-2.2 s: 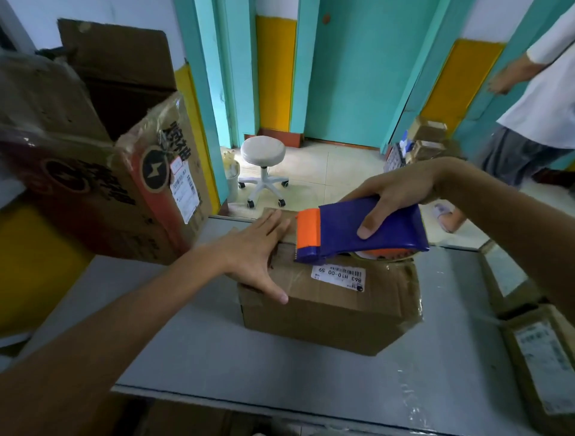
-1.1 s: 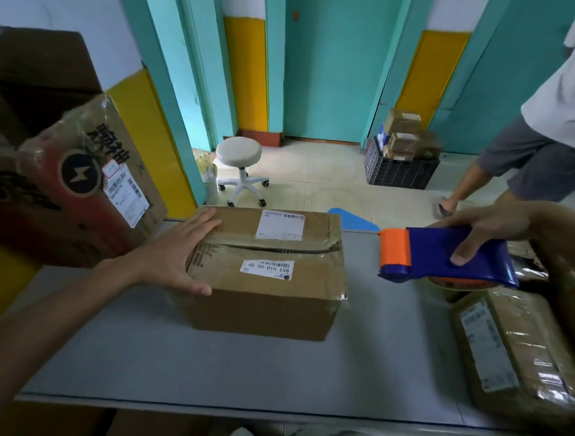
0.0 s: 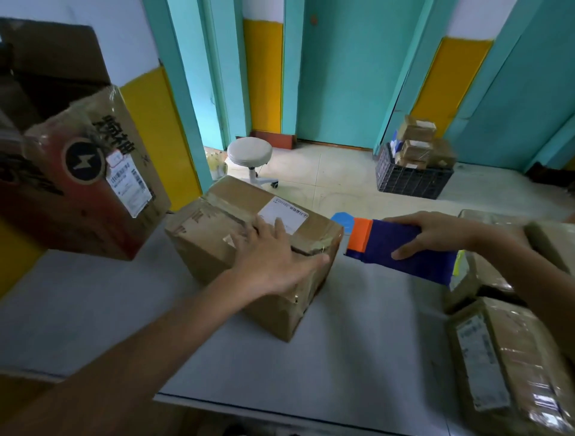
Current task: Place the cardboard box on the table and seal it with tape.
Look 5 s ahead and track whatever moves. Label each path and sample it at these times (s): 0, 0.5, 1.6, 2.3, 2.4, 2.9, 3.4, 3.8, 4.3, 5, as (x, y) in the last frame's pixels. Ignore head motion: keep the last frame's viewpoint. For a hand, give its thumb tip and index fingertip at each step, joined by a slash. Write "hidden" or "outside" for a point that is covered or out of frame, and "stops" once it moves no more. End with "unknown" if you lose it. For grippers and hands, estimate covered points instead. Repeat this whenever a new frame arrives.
brown cardboard box with white labels: (256, 252) (277, 248) (266, 246) (266, 246) (266, 246) (266, 243) (268, 240) (272, 240) (271, 239) (267, 239)
blue and orange tape dispenser: (402, 249) (414, 231) (314, 253) (359, 250) (353, 253) (353, 255) (388, 253) (406, 267) (375, 268) (366, 271)
left hand: (321, 254)/(279, 211) (287, 276)/(288, 216) (226, 240)/(237, 253) (220, 264)/(228, 284) (223, 269)/(224, 294) (279, 256)/(276, 240) (265, 255)/(263, 239) (270, 256)/(267, 238) (271, 255)/(270, 236) (266, 247)/(262, 232)
right hand: (388, 256)/(375, 225) (398, 238)/(381, 199) (329, 265)/(293, 244) (366, 264)/(330, 247) (360, 267)/(328, 251) (362, 265)/(329, 252) (400, 268)/(353, 246) (421, 280)/(378, 260) (376, 280)/(345, 259) (362, 284)/(348, 258)

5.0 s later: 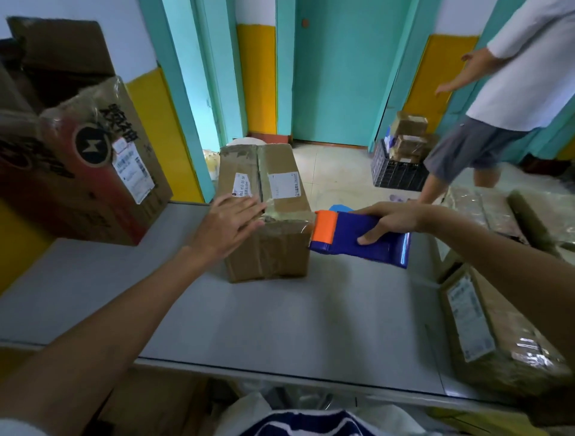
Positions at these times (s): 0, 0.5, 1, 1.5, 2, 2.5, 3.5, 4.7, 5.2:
brown cardboard box with white labels: (266, 213) (266, 207) (265, 206) (267, 206) (261, 208) (262, 229) (266, 223) stops
blue and orange tape dispenser: (359, 237) (357, 235) (359, 199) (363, 200) (365, 191) (369, 186) (324, 208) (306, 249) (318, 253)
left hand: (265, 215)/(261, 206) (262, 213)/(264, 203) (311, 230)/(312, 211) (212, 195)/(191, 182) (246, 174)/(228, 166) (185, 209)/(198, 177) (264, 194)/(273, 196) (238, 238)/(239, 246) (258, 235)/(268, 245)
right hand: (356, 248)/(342, 229) (350, 242)/(333, 218) (352, 201)/(351, 169) (357, 202)/(357, 171) (361, 191)/(365, 157) (368, 194)/(356, 156) (332, 216)/(301, 178) (307, 260)/(266, 211) (331, 261)/(287, 218)

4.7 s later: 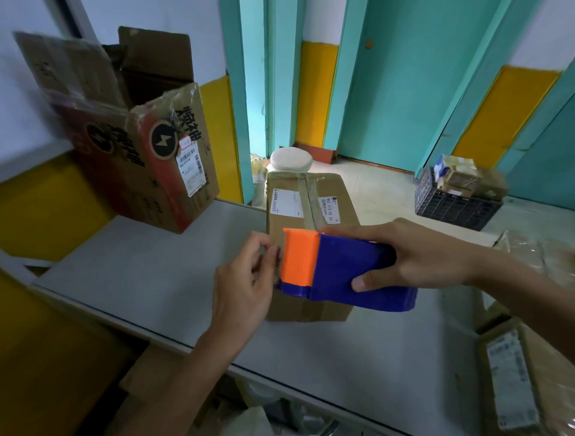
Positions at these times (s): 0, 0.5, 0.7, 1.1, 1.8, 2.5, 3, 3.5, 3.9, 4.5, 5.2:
brown cardboard box with white labels: (310, 238) (310, 238) (310, 238) (310, 238) (310, 238) (315, 233) (310, 222) (304, 224) (308, 227) stops
blue and orange tape dispenser: (346, 271) (358, 276) (356, 277) (374, 287) (407, 240) (389, 247) (364, 249) (360, 238) (432, 238) (445, 247) (407, 260)
left hand: (282, 247)/(280, 255) (302, 248)/(307, 259) (287, 256)/(302, 256) (254, 267)/(258, 286) (281, 258)/(285, 278) (317, 250)/(301, 217) (301, 221)/(313, 226) (303, 222)/(314, 205) (301, 221)/(313, 204) (301, 220)/(310, 201) (302, 216)/(312, 201)
right hand: (346, 281)/(313, 227) (370, 287)/(331, 237) (368, 288)/(328, 237) (381, 295)/(338, 263) (412, 244)/(376, 236) (379, 249)/(363, 243) (350, 254)/(336, 245) (353, 248)/(338, 240) (435, 246)/(399, 237) (452, 256)/(411, 243) (405, 267)/(383, 245)

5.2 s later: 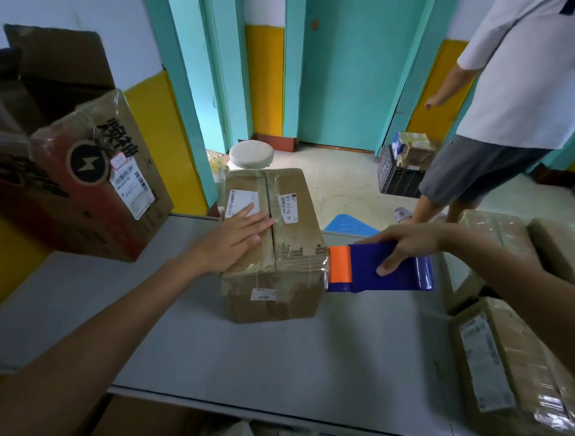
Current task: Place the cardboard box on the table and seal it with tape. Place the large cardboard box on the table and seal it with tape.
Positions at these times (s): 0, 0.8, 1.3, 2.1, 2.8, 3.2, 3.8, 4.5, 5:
brown cardboard box with white labels: (271, 246) (281, 246) (280, 248) (278, 242) (280, 299) (328, 321) (398, 336) (420, 348) (420, 348)
blue and orange tape dispenser: (377, 267) (372, 282) (380, 286) (380, 286) (380, 286) (380, 286) (380, 286) (380, 286) (372, 251)
left hand: (263, 234)/(272, 212) (260, 213)/(268, 195) (256, 270)/(255, 234) (213, 246)/(230, 226) (222, 245)/(209, 221) (256, 347)/(257, 282) (344, 403)/(324, 307) (299, 270)/(305, 270) (287, 258)/(294, 260)
right hand: (376, 272)/(351, 252) (357, 291)/(357, 252) (321, 269)/(323, 228) (326, 239)/(311, 225) (348, 302)/(339, 273) (436, 289)/(455, 281) (470, 328)/(495, 301) (367, 264)/(373, 242) (354, 277)/(354, 260)

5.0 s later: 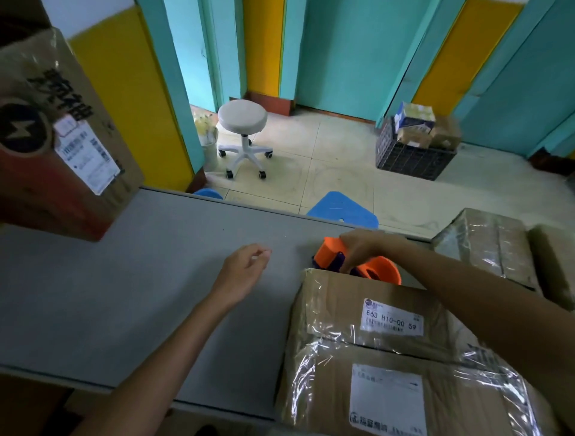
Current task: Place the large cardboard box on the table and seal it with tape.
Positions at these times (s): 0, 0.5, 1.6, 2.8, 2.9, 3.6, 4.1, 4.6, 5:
blue and orange tape dispenser: (358, 265) (185, 232) outside outside outside (112, 310) (158, 287) (199, 272) (124, 288)
left hand: (265, 252)/(272, 254) (191, 218)/(203, 212) (21, 295)/(27, 292) (111, 284)/(112, 288) (122, 285)/(124, 289) (177, 258)/(180, 257) (202, 258)/(205, 257) (193, 277)/(203, 249) (100, 242)/(110, 222)
right hand: (337, 274)/(339, 253) (239, 241)/(244, 209) outside/(45, 273) (91, 343)/(125, 316) (113, 339)/(133, 313) (198, 315)/(221, 293) (224, 294)/(247, 284) (253, 297)/(262, 281) (209, 263)/(248, 234)

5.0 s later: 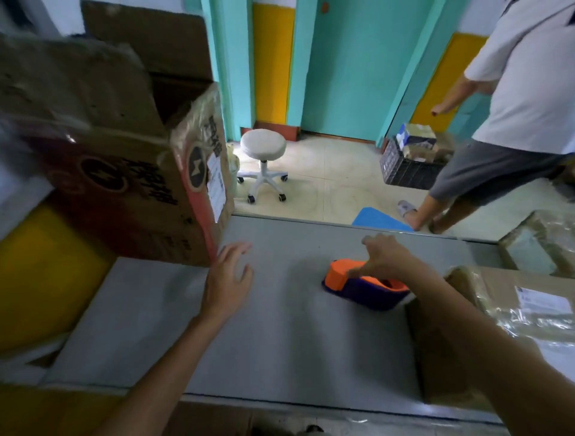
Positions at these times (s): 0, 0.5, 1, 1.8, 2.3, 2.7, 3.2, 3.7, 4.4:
blue and orange tape dispenser: (367, 286) (367, 286) (367, 286) (367, 286) (367, 286) (367, 286) (382, 300) (380, 280) hidden
large red and brown printed cardboard box: (126, 162) (146, 176) (149, 238) (179, 241) (181, 248) (189, 241) (191, 241) (190, 239) (250, 246)
left hand: (249, 263)/(248, 245) (59, 156)/(13, 117) outside (51, 148)/(1, 154) (113, 172)/(120, 127) (144, 181)/(129, 139) (143, 179)/(133, 147) (115, 196)/(131, 149) (182, 208)/(181, 148)
right hand: (343, 273)/(363, 245) (121, 138)/(140, 128) (120, 265)/(139, 248) (186, 168)/(195, 166) (208, 179)/(187, 154) (314, 228)/(333, 215) (352, 297)/(350, 247) (347, 270)/(331, 225) (244, 101)/(171, 27)

